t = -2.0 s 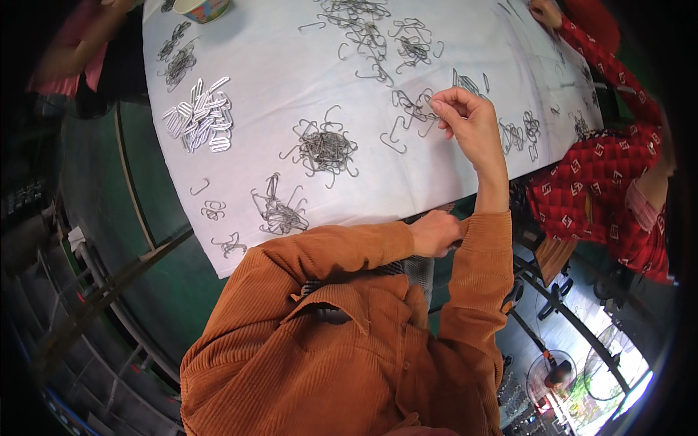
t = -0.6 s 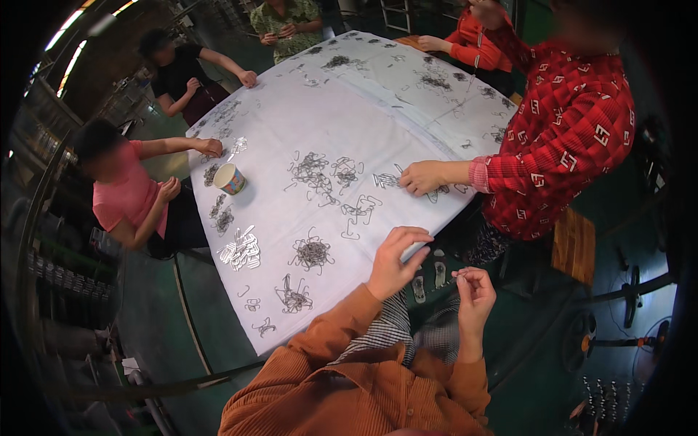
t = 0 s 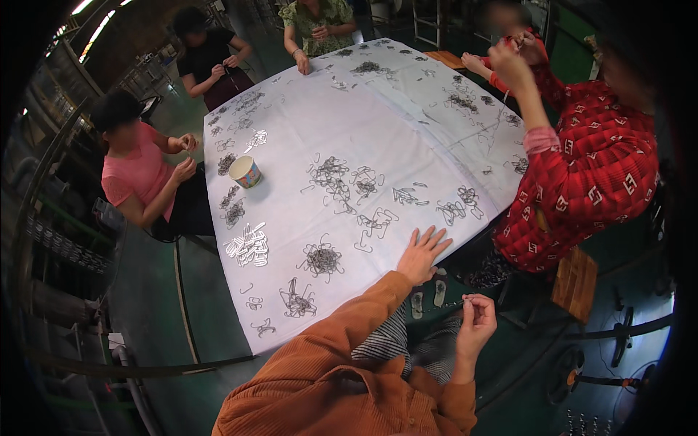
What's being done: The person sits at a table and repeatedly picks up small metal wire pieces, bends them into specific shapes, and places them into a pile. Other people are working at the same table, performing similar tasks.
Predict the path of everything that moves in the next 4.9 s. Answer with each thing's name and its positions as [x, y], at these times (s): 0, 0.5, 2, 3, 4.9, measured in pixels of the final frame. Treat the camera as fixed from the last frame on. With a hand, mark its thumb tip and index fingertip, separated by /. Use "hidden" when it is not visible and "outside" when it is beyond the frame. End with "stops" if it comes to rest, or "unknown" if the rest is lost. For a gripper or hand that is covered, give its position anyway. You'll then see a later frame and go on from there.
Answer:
chain of metal hooks and plates: [446, 305] [441, 306] [532, 320] hidden hidden
left hand: [436, 270]/[451, 239] [432, 269]/[447, 240] [464, 254]/[480, 225] [470, 247]/[487, 221] unknown
right hand: [467, 301]/[471, 301] [467, 300]/[470, 302] [583, 314]/[587, 311] unknown

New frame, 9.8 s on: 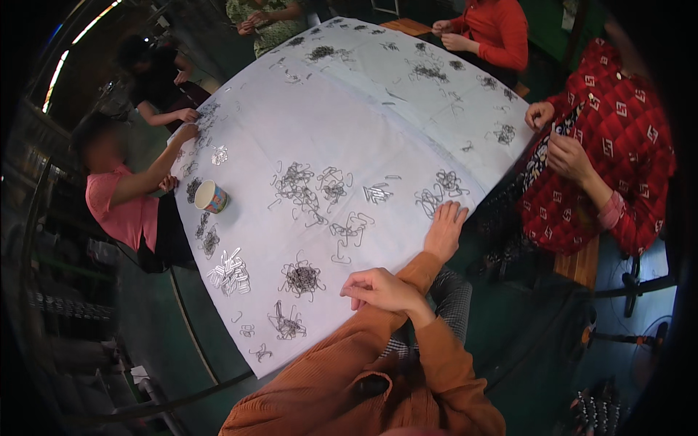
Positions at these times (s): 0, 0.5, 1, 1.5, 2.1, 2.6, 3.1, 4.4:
left hand: [454, 233]/[465, 209] [455, 234]/[467, 209] [456, 234]/[463, 207] [456, 237]/[463, 204] [452, 235]/[456, 196] stops
right hand: [346, 292]/[344, 296] [408, 241]/[400, 228] [389, 253]/[389, 233] [390, 247]/[381, 240] [365, 264]/[363, 270] [405, 280]/[396, 283] [401, 286]/[393, 287] [545, 419]/[502, 433]

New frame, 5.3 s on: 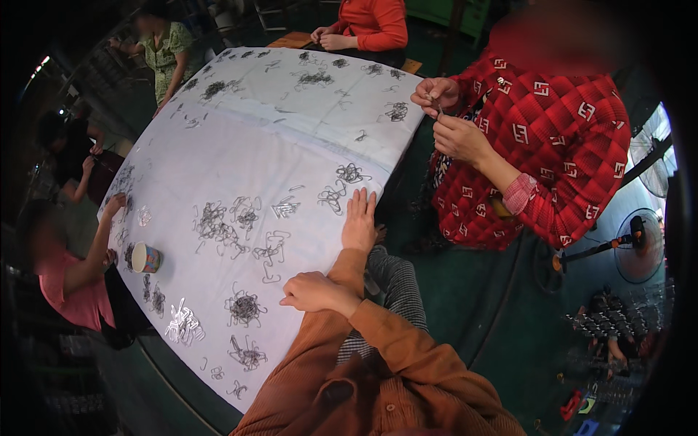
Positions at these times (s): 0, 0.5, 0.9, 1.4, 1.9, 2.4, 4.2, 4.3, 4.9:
left hand: [373, 224]/[372, 192] [366, 213]/[367, 202] [348, 204]/[356, 206] [359, 208]/[364, 212] [364, 214]/[366, 215] [365, 221]/[371, 222] [365, 240]/[362, 227] [364, 244]/[359, 228] [309, 223]/[279, 206]
right hand: [283, 304]/[297, 300] [280, 311]/[291, 306] [276, 310]/[289, 305] [279, 308]/[293, 306] [311, 335]/[303, 321] [283, 254]/[279, 250] [295, 234]/[292, 227] [299, 232]/[296, 224] [320, 236]/[320, 235]

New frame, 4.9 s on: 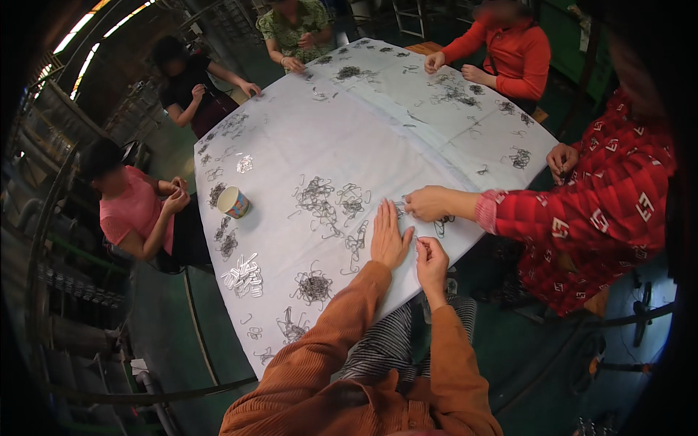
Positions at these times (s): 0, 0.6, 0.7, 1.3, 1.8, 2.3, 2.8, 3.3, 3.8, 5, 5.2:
small pile of flat metal clips: [398, 209] [407, 232] [407, 239] stops
flat silver metal clip: hidden hidden hidden [389, 239] [390, 239] [401, 240] [416, 240] [414, 240] [423, 243] [445, 286] [446, 295]
left hand: [412, 228]/[390, 202] [409, 231]/[408, 212] [394, 245]/[399, 226] [392, 239]/[385, 235] [392, 243]/[388, 238] [404, 242]/[400, 228] [409, 246]/[400, 230] [413, 250]/[407, 234] [402, 233]/[402, 224] [443, 289]/[446, 281] [442, 300]/[447, 293]
right hand: [419, 244]/[419, 243] [423, 242]/[423, 240] [425, 240]/[425, 238] [418, 236]/[420, 238] [418, 244]/[419, 244] [418, 241]/[418, 241] [423, 235]/[422, 236] [425, 234]/[424, 235] [433, 235]/[432, 236] [446, 296]/[449, 293] [459, 295]/[461, 287]

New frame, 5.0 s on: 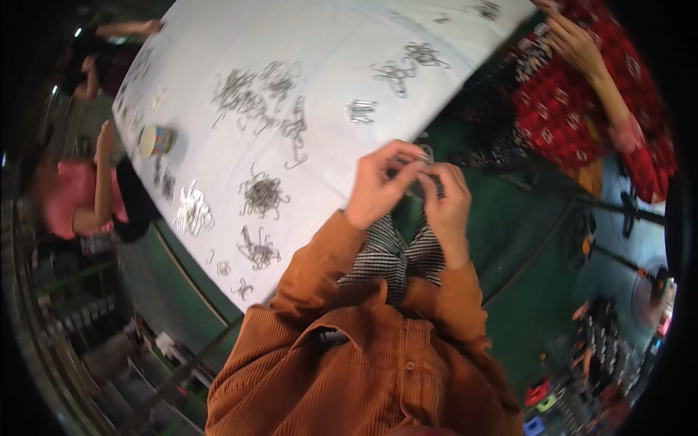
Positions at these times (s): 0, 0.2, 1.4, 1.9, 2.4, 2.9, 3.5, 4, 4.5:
flat silver metal clip: [422, 162] [424, 173] hidden hidden hidden [419, 198] [418, 203] [412, 206] [413, 211]
bent wire hook: hidden hidden [308, 138] [292, 133] [311, 137] [433, 206] [428, 210] [419, 216] [421, 216]
left hand: [420, 167]/[422, 156] [421, 178]/[425, 169] [439, 179]/[440, 173] [430, 175]/[430, 166] [422, 185]/[422, 172] [416, 202]/[418, 190] [414, 210]/[416, 200] [409, 214]/[412, 204] [410, 219]/[413, 208]
right hand: [425, 174]/[428, 171] [442, 173]/[443, 164] [312, 138]/[318, 134] [305, 140]/[303, 136] [330, 136]/[330, 133] [435, 209]/[439, 206] [429, 216]/[433, 214] [419, 225]/[423, 221] [422, 221]/[426, 218]

